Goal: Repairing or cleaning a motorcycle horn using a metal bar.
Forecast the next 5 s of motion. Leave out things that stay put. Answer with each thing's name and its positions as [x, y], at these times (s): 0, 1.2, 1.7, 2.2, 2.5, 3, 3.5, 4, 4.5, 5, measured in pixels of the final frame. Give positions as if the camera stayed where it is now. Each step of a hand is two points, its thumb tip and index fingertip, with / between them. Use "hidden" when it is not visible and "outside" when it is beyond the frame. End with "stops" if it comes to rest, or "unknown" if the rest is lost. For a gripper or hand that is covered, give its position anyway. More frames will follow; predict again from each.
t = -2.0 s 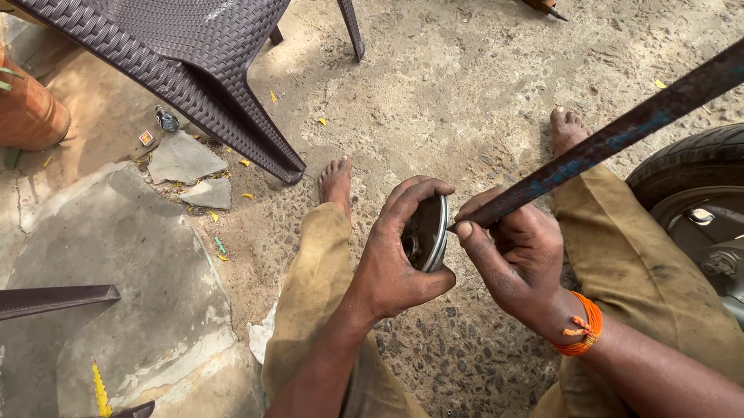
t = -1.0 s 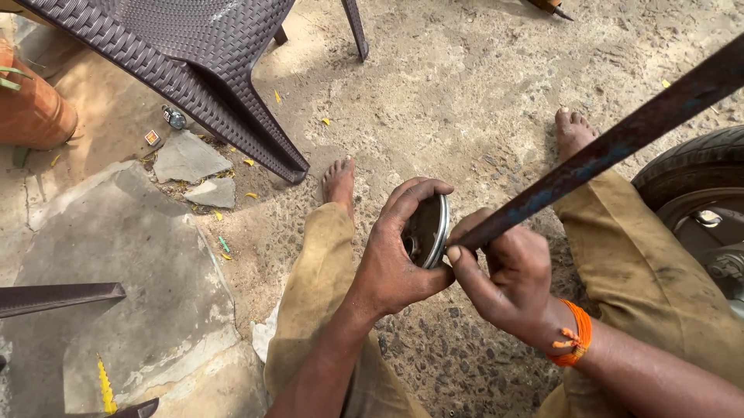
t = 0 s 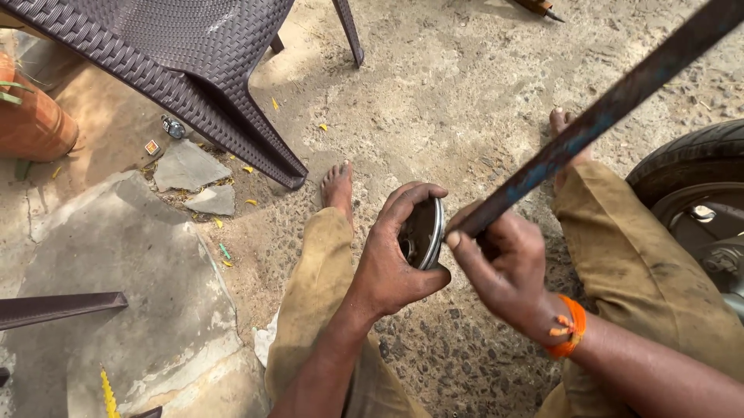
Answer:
round metal horn cover: [422, 233] [426, 237] [427, 240] [428, 241] [428, 244] [427, 254] [489, 357] [432, 278] [419, 237] [419, 200]
flat metal bar with blue paint (hacksaw blade): [589, 125] [597, 115] [584, 115] [584, 109] [597, 112] [631, 84] [644, 114] [564, 227] [478, 194] [560, 112]
left hand: [442, 277]/[442, 194] [442, 282]/[451, 198] [444, 283]/[451, 199] [441, 284]/[453, 201] [442, 286]/[454, 200] [430, 302]/[453, 203] outside/[504, 318] [435, 308]/[436, 242] [429, 251]/[430, 231] [427, 202]/[428, 187]
right hand: [456, 232]/[454, 230] [462, 229]/[461, 230] [462, 228]/[462, 226] [463, 222]/[464, 220] [464, 227]/[464, 228] [490, 173]/[489, 174] [506, 176]/[507, 175] [474, 239]/[467, 235] [464, 199]/[460, 187] [458, 173]/[464, 158]

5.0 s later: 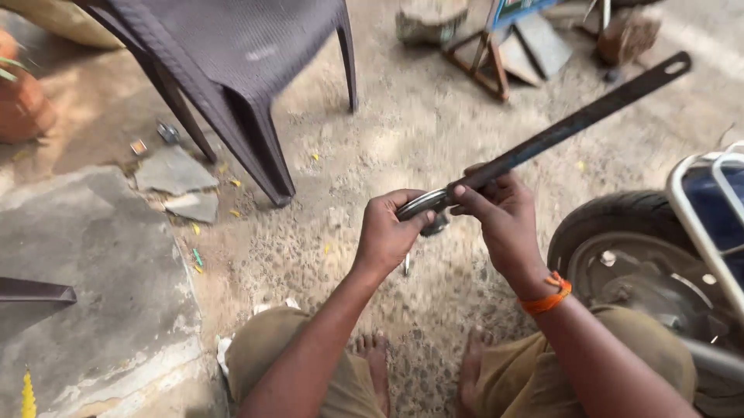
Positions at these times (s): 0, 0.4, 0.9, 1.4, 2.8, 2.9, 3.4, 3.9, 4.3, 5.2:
round metal horn cover: [424, 208] [425, 214] [428, 219] [427, 205] [437, 214] [436, 212] [435, 215] stops
flat metal bar with blue paint (hacksaw blade): [570, 125] [575, 143] [592, 147] [601, 118] [612, 147] [612, 153] [609, 161] [610, 145] [610, 145] [614, 190]
left hand: [433, 210]/[433, 195] [436, 228]/[434, 215] [434, 242]/[428, 238] [435, 237]/[438, 240] [445, 239]/[443, 240] [445, 239]/[443, 240] stops
right hand: [466, 182]/[471, 167] [486, 187]/[479, 184] [484, 200]/[476, 195] [495, 198]/[491, 198] [496, 200]/[499, 199] [492, 208]/[494, 207] [483, 222]/[488, 218] [486, 216]/[490, 210] [475, 222]/[481, 218] [476, 223]/[482, 220]

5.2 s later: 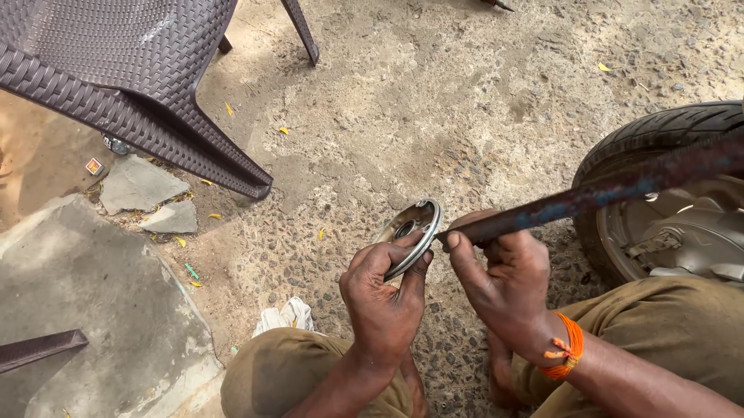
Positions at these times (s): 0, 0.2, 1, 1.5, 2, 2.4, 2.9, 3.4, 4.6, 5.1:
round metal horn cover: [410, 236] [409, 236] [410, 234] [409, 232] [412, 232] [413, 235] [422, 235] [445, 253] [427, 229] [430, 229]
flat metal bar with blue paint (hacksaw blade): [599, 194] [598, 186] [601, 163] [609, 178] [612, 171] [620, 184] [646, 167] [588, 141] [617, 152] [625, 158]
left hand: [429, 254]/[419, 255] [426, 253]/[419, 256] [427, 253]/[419, 255] [430, 255]/[420, 260] [431, 256]/[420, 263] [430, 257]/[421, 263] [434, 261]/[418, 265] [445, 272]/[434, 263] [432, 252]/[430, 234] [431, 254]/[431, 234]
right hand: [453, 236]/[459, 232] [456, 233]/[458, 231] [453, 232]/[460, 229] [466, 233]/[472, 219] [464, 228]/[469, 221] [457, 237]/[463, 232] [468, 229]/[475, 226] [492, 197]/[487, 201] [468, 228]/[469, 228] [460, 237]/[460, 234]

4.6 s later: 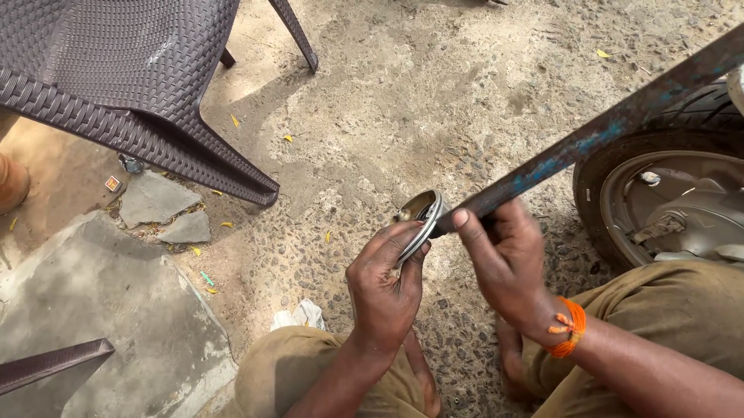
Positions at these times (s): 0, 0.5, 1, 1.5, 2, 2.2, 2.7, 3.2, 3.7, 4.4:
round metal horn cover: [420, 224] [422, 224] [422, 223] [431, 223] [437, 225] [427, 230] [429, 225] [419, 220] stops
flat metal bar with blue paint (hacksaw blade): [593, 137] [601, 142] [602, 153] [593, 115] [562, 121] [556, 108] [592, 110] [589, 193] [591, 149] [595, 181]
left hand: [427, 246]/[422, 229] [425, 248]/[423, 229] [425, 249]/[423, 234] [432, 252]/[430, 244] [431, 253]/[425, 237] [426, 249]/[416, 230] [431, 253]/[429, 224] [424, 250]/[422, 217] stops
right hand: [456, 220]/[458, 221] [449, 229]/[450, 226] [448, 232]/[453, 227] [473, 203]/[474, 203] [485, 181]/[473, 180] [477, 190]/[466, 188] [458, 216]/[457, 211] [447, 236]/[449, 235] [450, 226]/[454, 229] [444, 234]/[449, 231]

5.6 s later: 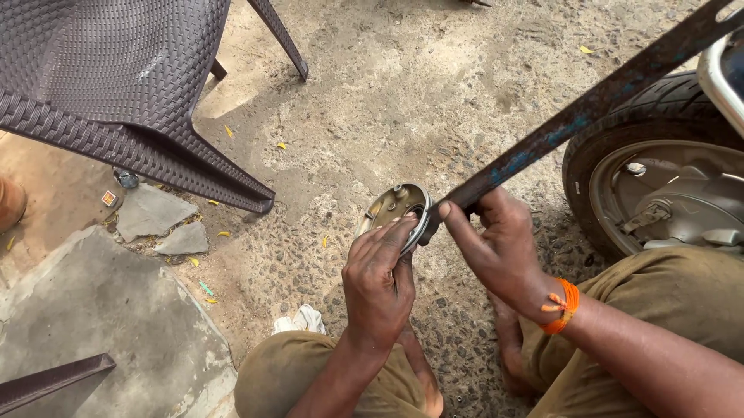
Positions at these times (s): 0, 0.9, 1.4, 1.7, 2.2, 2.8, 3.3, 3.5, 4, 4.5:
round metal horn cover: [400, 217] [419, 220] [423, 219] [418, 217] [413, 218] [409, 221] [406, 222] [406, 223] [406, 221] [407, 229]
flat metal bar with blue paint (hacksaw blade): [581, 114] [580, 98] [579, 97] [578, 98] [592, 112] [583, 131] [569, 133] [568, 134] [566, 129] [482, 114]
left hand: [407, 244]/[413, 220] [419, 246]/[418, 220] [422, 246]/[422, 222] [420, 245]/[420, 221] [418, 243]/[420, 218] [417, 245]/[415, 217] [412, 243]/[406, 215] [413, 244]/[408, 218] [409, 242]/[405, 216] [388, 233]/[389, 207]
right hand: [441, 212]/[448, 211] [458, 192]/[464, 191] [455, 198]/[457, 199] [456, 196]/[459, 200] [445, 217]/[448, 218] [436, 218]/[443, 219] [429, 226]/[434, 230] [430, 223]/[437, 227] [429, 217]/[434, 216] [469, 189]/[463, 177]

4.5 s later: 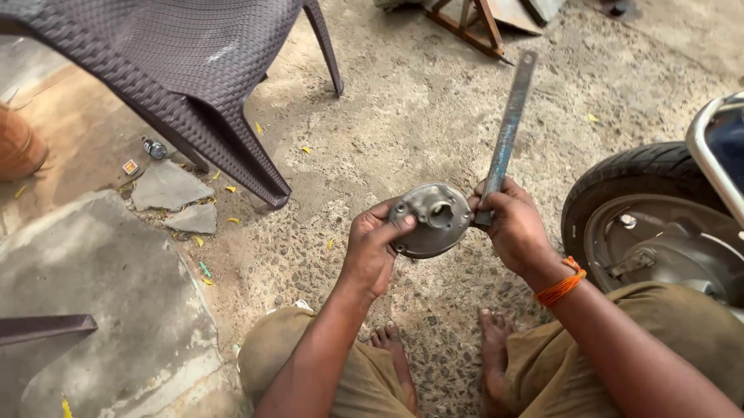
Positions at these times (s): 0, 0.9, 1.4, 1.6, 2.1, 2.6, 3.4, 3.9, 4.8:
round metal horn cover: [429, 221] [385, 190] [410, 196] [416, 200] [427, 217] [430, 232] [428, 226] [421, 240] [423, 233]
flat metal bar with blue paint (hacksaw blade): [507, 137] [475, 169] [445, 336] [469, 260] [502, 153] [461, 172] [451, 188] [424, 227] [450, 213]
left hand: [413, 220]/[415, 201] [372, 198]/[366, 178] [400, 210]/[396, 185] [408, 213]/[405, 189] [395, 204]/[406, 190] [406, 210]/[412, 206] [393, 206]/[381, 188] [406, 220]/[409, 214] [369, 209]/[366, 200]
right hand: [486, 199]/[482, 189] [451, 247]/[441, 249] [451, 240]/[443, 208] [452, 240]/[444, 212] [461, 223]/[475, 190] [459, 229]/[454, 220] [455, 239]/[450, 222] [446, 250]/[443, 232] [451, 249]/[448, 233]

